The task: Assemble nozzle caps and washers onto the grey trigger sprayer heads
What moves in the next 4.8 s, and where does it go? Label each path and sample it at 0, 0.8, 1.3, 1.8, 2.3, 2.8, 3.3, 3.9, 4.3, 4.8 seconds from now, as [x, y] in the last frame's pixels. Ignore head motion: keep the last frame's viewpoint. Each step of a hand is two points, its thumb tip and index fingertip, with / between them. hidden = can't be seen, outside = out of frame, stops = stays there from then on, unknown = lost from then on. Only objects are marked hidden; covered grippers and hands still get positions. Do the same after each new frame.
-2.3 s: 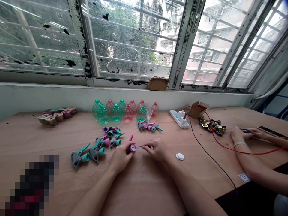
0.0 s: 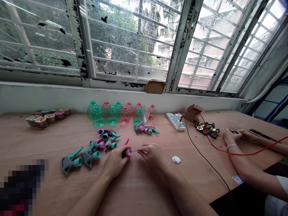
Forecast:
small white washer: [129, 152] [130, 157] [129, 156] [129, 154] [131, 158] [131, 157] [130, 154] [131, 156] [130, 157] [129, 155]
left hand: [129, 155]/[132, 149] [131, 159]/[135, 157] [130, 158]/[134, 156] [128, 157]/[133, 150] [131, 159]/[137, 157] [131, 159]/[136, 157] [129, 157]/[135, 151] [129, 158]/[135, 155] [130, 159]/[136, 155] [129, 158]/[134, 152]
right hand: [138, 152]/[136, 153] [140, 157]/[136, 157] [139, 156]/[136, 155] [138, 153]/[136, 153] [141, 156]/[138, 156] [140, 157]/[137, 157] [140, 153]/[138, 153] [139, 155]/[136, 156] [139, 157]/[136, 156] [139, 153]/[137, 153]

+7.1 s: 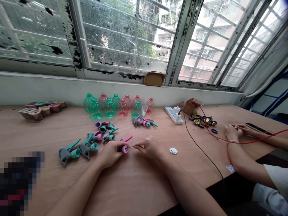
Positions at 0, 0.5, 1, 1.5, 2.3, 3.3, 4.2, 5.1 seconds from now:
left hand: [126, 150]/[130, 148] [123, 148]/[128, 144] [124, 148]/[128, 147] [124, 150]/[129, 147] [124, 147]/[128, 141] [127, 149]/[130, 143] [130, 156]/[136, 149] [129, 155]/[137, 148]

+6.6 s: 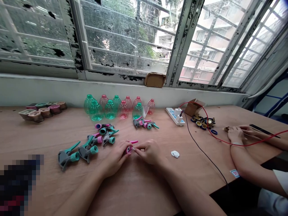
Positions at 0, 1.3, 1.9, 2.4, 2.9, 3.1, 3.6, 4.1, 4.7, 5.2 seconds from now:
grey sprayer head with pink collar and trigger: [127, 149] [128, 150] [124, 147] [126, 148] [126, 148] [124, 145] [124, 146] [125, 145] [126, 147] [109, 135]
metal tweezers: [136, 149] [136, 149] [137, 145] [137, 147] [138, 147] [138, 144] [138, 145] [162, 137] [182, 143] hidden
small white washer: [129, 149] hidden [126, 146] [128, 148] [130, 148] [129, 145] [129, 146] [154, 137] [175, 152] [175, 152]
left hand: [131, 153]/[135, 147] [130, 151]/[134, 148] [130, 148]/[130, 143] [132, 149]/[133, 145] [132, 149]/[132, 145] [130, 147]/[129, 142] [130, 148]/[130, 141] [131, 148]/[131, 142] [131, 150]/[133, 145] [112, 135]/[114, 128]
right hand: [135, 149]/[132, 149] [134, 150]/[134, 152] [136, 145]/[134, 145] [133, 148]/[132, 148] [134, 149]/[133, 148] [138, 146]/[137, 144] [139, 146]/[137, 145] [160, 138]/[160, 139] [178, 145]/[177, 145] [143, 129]/[144, 121]

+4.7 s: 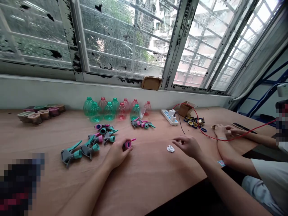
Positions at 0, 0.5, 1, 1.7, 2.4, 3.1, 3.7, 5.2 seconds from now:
grey sprayer head with pink collar and trigger: [126, 145] [110, 134] hidden hidden hidden hidden hidden hidden
metal tweezers: [176, 140] hidden hidden hidden [138, 140] [139, 140] [137, 142] [136, 147]
grey sprayer head with pink collar and trigger: hidden [137, 124] [135, 124] [132, 145] [128, 148] [126, 145] [126, 146] [126, 148]
left hand: [131, 148]/[132, 143] [113, 135]/[115, 128] [107, 137]/[108, 132] [131, 152]/[132, 138] [130, 151]/[136, 144] [129, 148]/[133, 142] [129, 149]/[131, 144] [130, 150]/[133, 146]
right hand: [173, 142]/[172, 142] [141, 129]/[142, 121] [137, 126]/[136, 122] [136, 149]/[135, 142] [137, 143]/[135, 142] [139, 143]/[135, 141] [138, 145]/[137, 142] [137, 148]/[136, 150]

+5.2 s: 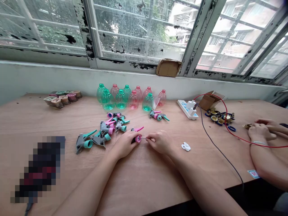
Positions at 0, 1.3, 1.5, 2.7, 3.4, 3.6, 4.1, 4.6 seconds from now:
metal tweezers: [147, 139] [146, 136] [146, 136] [145, 135] [145, 136] [146, 136] [161, 136] [196, 140]
small white washer: [139, 139] [138, 136] [138, 136] [137, 134] [139, 136] [139, 135] [153, 135] [190, 142]
left hand: [140, 141]/[143, 137] [141, 140]/[141, 134] [141, 140]/[141, 134] [141, 137]/[141, 132] [143, 139]/[143, 134] [142, 139]/[142, 133] [140, 141]/[141, 135] [140, 141]/[142, 136]
right hand: [147, 140]/[146, 142] [146, 138]/[145, 139] [147, 138]/[145, 138] [146, 137]/[144, 138] [144, 139]/[142, 139] [146, 139]/[144, 138] [160, 138]/[159, 138] [198, 140]/[199, 143]

